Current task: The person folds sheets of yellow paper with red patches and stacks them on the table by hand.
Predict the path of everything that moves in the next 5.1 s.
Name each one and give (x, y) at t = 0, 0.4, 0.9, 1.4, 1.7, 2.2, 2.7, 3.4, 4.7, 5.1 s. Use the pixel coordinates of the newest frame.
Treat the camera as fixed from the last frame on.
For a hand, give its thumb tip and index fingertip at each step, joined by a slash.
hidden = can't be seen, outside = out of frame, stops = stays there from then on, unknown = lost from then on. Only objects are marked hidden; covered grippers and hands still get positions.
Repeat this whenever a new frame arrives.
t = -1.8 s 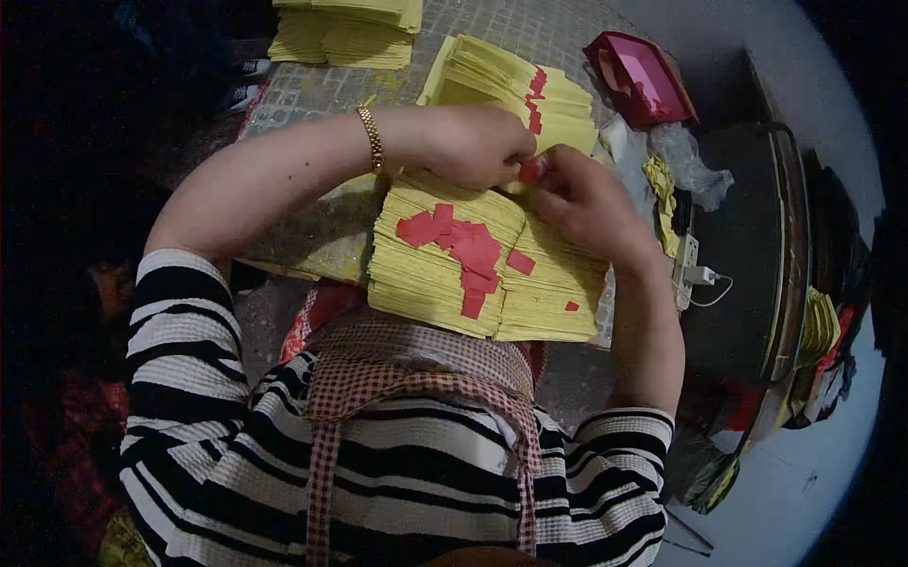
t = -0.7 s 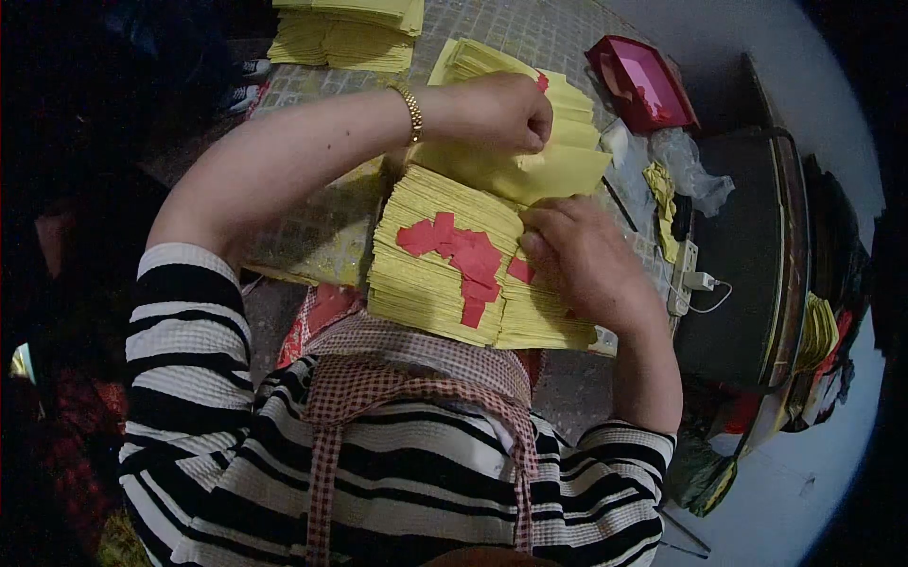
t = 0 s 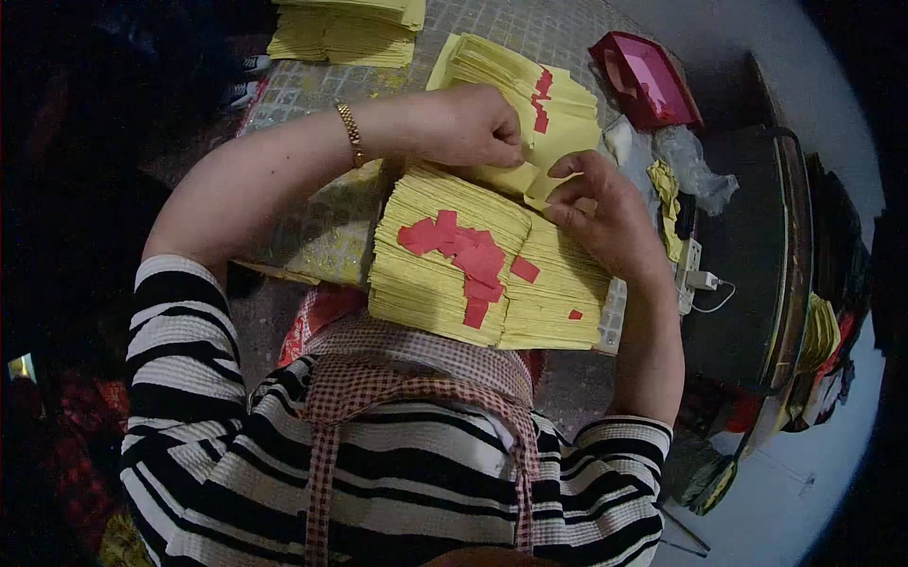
yellow paper sheet: (542, 189) (534, 194) (547, 200) (548, 194) (534, 188) (546, 190) (537, 197) (537, 165) (557, 149) (557, 149)
red paper patch: hidden hidden hidden hidden (555, 178) (529, 179) hidden hidden (540, 127) (540, 127)
red paper patch: (525, 269) (525, 269) (518, 270) (536, 305) (536, 305) (536, 305) (536, 305) (536, 305) hidden (570, 184)
left hand: (509, 170)/(492, 167) (523, 181)/(511, 182) (511, 185)/(500, 190) (509, 180)/(500, 178) (512, 171)/(503, 171) (515, 182)/(505, 185) (525, 186)/(515, 188) (543, 152)/(536, 141) (518, 187)/(502, 187) (506, 173)/(498, 172)
right hand: (554, 199)/(556, 172) (556, 201)/(560, 166) (561, 282)/(552, 264) (559, 270)/(558, 244) (563, 212)/(563, 186) (560, 196)/(561, 165) (555, 196)/(559, 164) (549, 202)/(549, 191) (569, 285)/(578, 266) (569, 237)/(570, 203)

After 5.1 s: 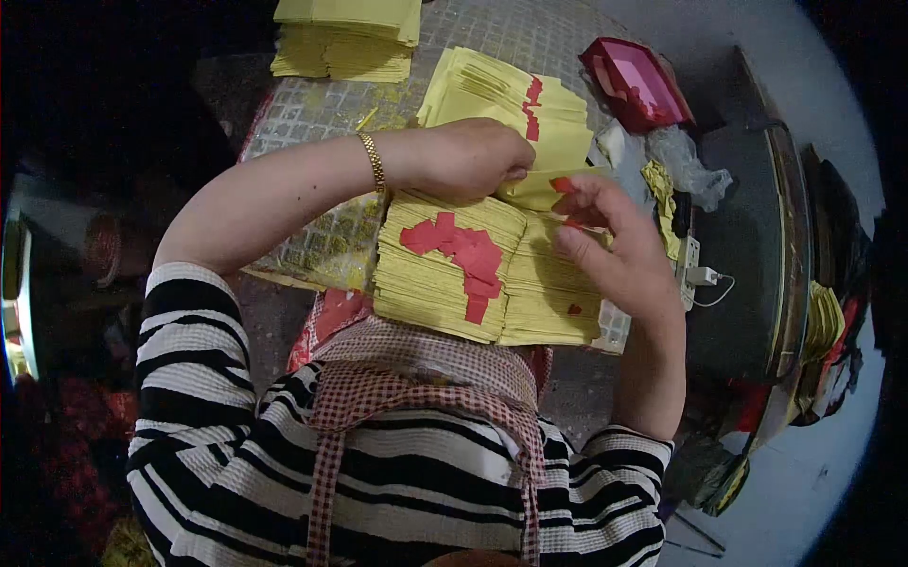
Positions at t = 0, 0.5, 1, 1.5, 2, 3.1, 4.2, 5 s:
yellow paper sheet: (533, 190) (520, 196) (543, 189) (531, 201) (532, 201) (526, 165) (544, 157) (544, 157)
red paper patch: (562, 184) (528, 178) (530, 172) (529, 181) (528, 190) (536, 130) (534, 138) (534, 138)
left hand: (502, 178)/(494, 178) (504, 188)/(497, 188) (523, 176)/(519, 170) (519, 190)/(514, 187) (517, 194)/(513, 193) (514, 110)/(510, 103) (506, 170)/(494, 171) (514, 191)/(502, 193)
right hand: (564, 235)/(563, 202) (547, 203)/(539, 176) (538, 314)/(507, 262) (554, 204)/(552, 165) (552, 202)/(554, 160) (580, 282)/(584, 259) (551, 197)/(549, 171) (558, 294)/(559, 275)

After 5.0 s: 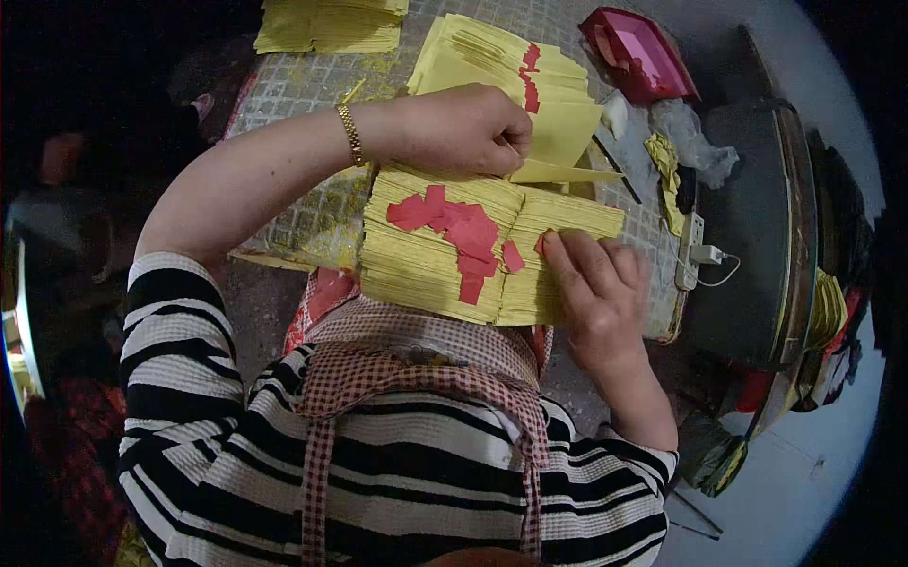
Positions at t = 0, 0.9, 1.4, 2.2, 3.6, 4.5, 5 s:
yellow paper sheet: (546, 173) (535, 159) (543, 164) (536, 158) (546, 102) stops
red paper patch: (543, 242) (520, 147) (527, 155) (513, 151) (532, 106) stops
red paper patch: hidden hidden hidden (521, 254) (521, 254) (517, 254) (526, 201)
left hand: (510, 162)/(498, 164) (503, 165)/(489, 156) (518, 154)/(514, 148) (490, 157)/(474, 151) (518, 162)/(508, 160) (508, 168)/(502, 170) (504, 166)/(497, 164)
right hand: (559, 273)/(559, 252) (564, 203)/(562, 155) (574, 262)/(565, 212) (571, 265)/(581, 223) (553, 172)/(557, 148) (565, 247)/(542, 224) (575, 246)/(580, 216)

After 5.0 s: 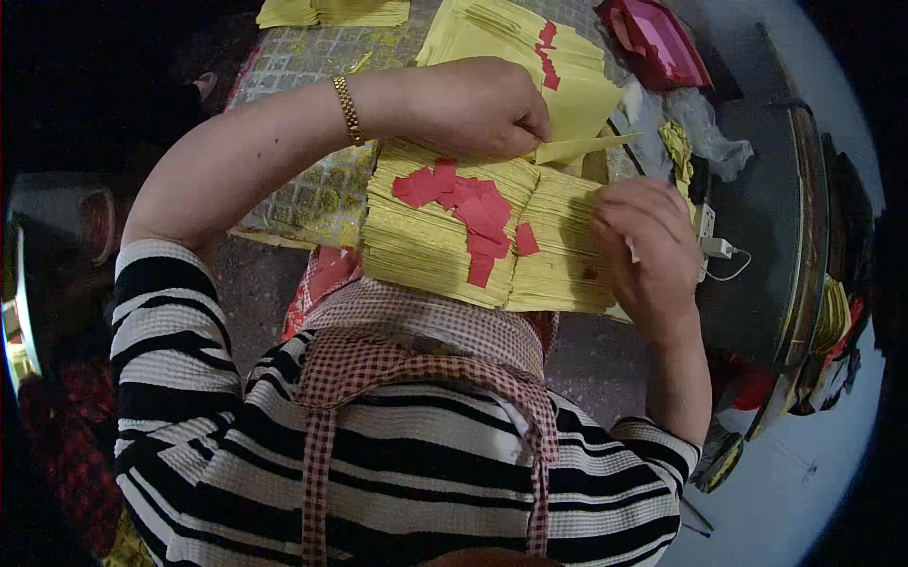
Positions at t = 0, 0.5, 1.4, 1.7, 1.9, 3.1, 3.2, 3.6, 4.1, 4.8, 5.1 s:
yellow paper sheet: (563, 149) (535, 146) (541, 151) (544, 155) (540, 154) (537, 118) (538, 115) (526, 106) stops
red paper patch: (543, 181) (550, 135) (549, 128) (544, 146) (547, 129) (557, 78) (554, 86) stops
left hand: (521, 143)/(513, 141) (530, 146)/(516, 144) (530, 137)/(540, 121) (530, 135)/(539, 115) (532, 138)/(540, 119) (547, 78)/(540, 65) (541, 59)/(536, 43) (420, 115)/(426, 89) (435, 131)/(448, 115) (422, 130)/(432, 118) (420, 133)/(430, 120)
right hand: (595, 231)/(603, 200) (571, 159)/(568, 135) (565, 142)/(569, 107) (567, 146)/(573, 107) (560, 141)/(565, 105) (565, 192)/(571, 154) (561, 194)/(567, 158) (558, 194)/(565, 157) (559, 195)/(567, 158) (537, 187)/(546, 148) (559, 192)/(559, 159)

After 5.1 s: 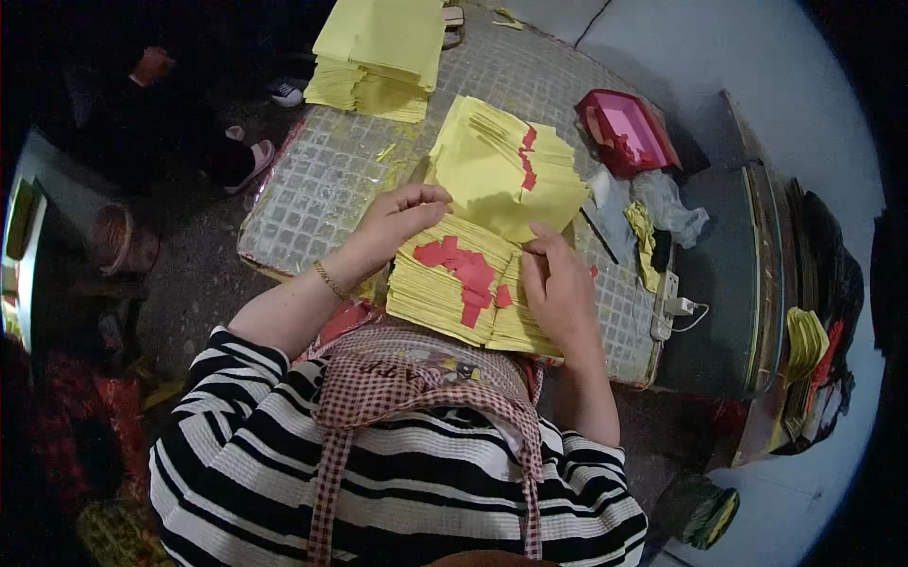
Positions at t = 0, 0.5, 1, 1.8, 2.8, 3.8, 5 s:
yellow paper sheet: hidden hidden hidden hidden (516, 214) (533, 226) (523, 219)
red paper patch: (504, 296) (504, 296) (504, 296) (504, 296) (504, 296) (507, 294) (519, 212)
left hand: (433, 213)/(440, 205) (442, 215)/(450, 208) (436, 216)/(446, 210) (434, 215)/(444, 210) (501, 205)/(502, 201) (507, 223)/(499, 225) (514, 220)/(501, 220)
right hand: (529, 259)/(530, 234) (584, 260)/(586, 222) (595, 206)/(609, 190) (585, 199)/(599, 192) (536, 240)/(535, 237) (535, 271)/(531, 256) (542, 222)/(546, 199)

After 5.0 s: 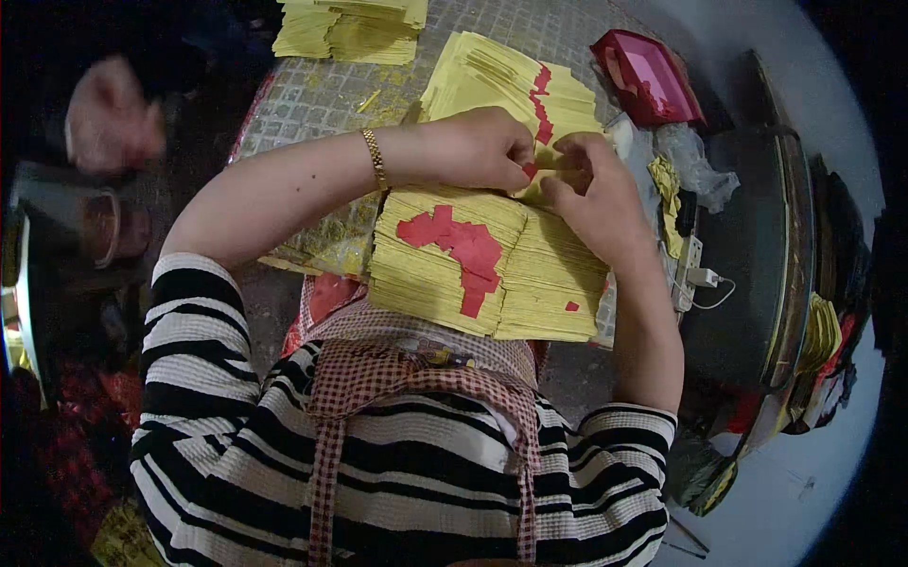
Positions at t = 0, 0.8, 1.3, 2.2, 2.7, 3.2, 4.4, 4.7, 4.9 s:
yellow paper sheet: (536, 186) (544, 171) (532, 164) (532, 164) (532, 164) (532, 164) hidden hidden hidden
yellow paper sheet: hidden hidden (534, 189) (545, 201) (526, 186) (545, 186) (549, 158) stops
red paper patch: (529, 170) (537, 150) (542, 138) (542, 138) (542, 138) (542, 138) hidden hidden hidden
red paper patch: hidden hidden hidden (489, 266) (555, 179) (530, 170) (542, 144) stops
left hand: (523, 181)/(507, 180) (535, 151)/(523, 143) (500, 168)/(491, 160) (511, 186)/(502, 188) (513, 169)/(502, 169) (521, 182)/(504, 176) (505, 175)/(492, 172) (514, 172)/(503, 172) (509, 182)/(497, 184)
right hand: (559, 185)/(564, 155) (554, 213)/(551, 191) (549, 189)/(552, 166) (535, 269)/(521, 248) (557, 208)/(551, 177) (562, 185)/(569, 160) (555, 186)/(560, 173) (558, 185)/(556, 163) (551, 204)/(548, 179)

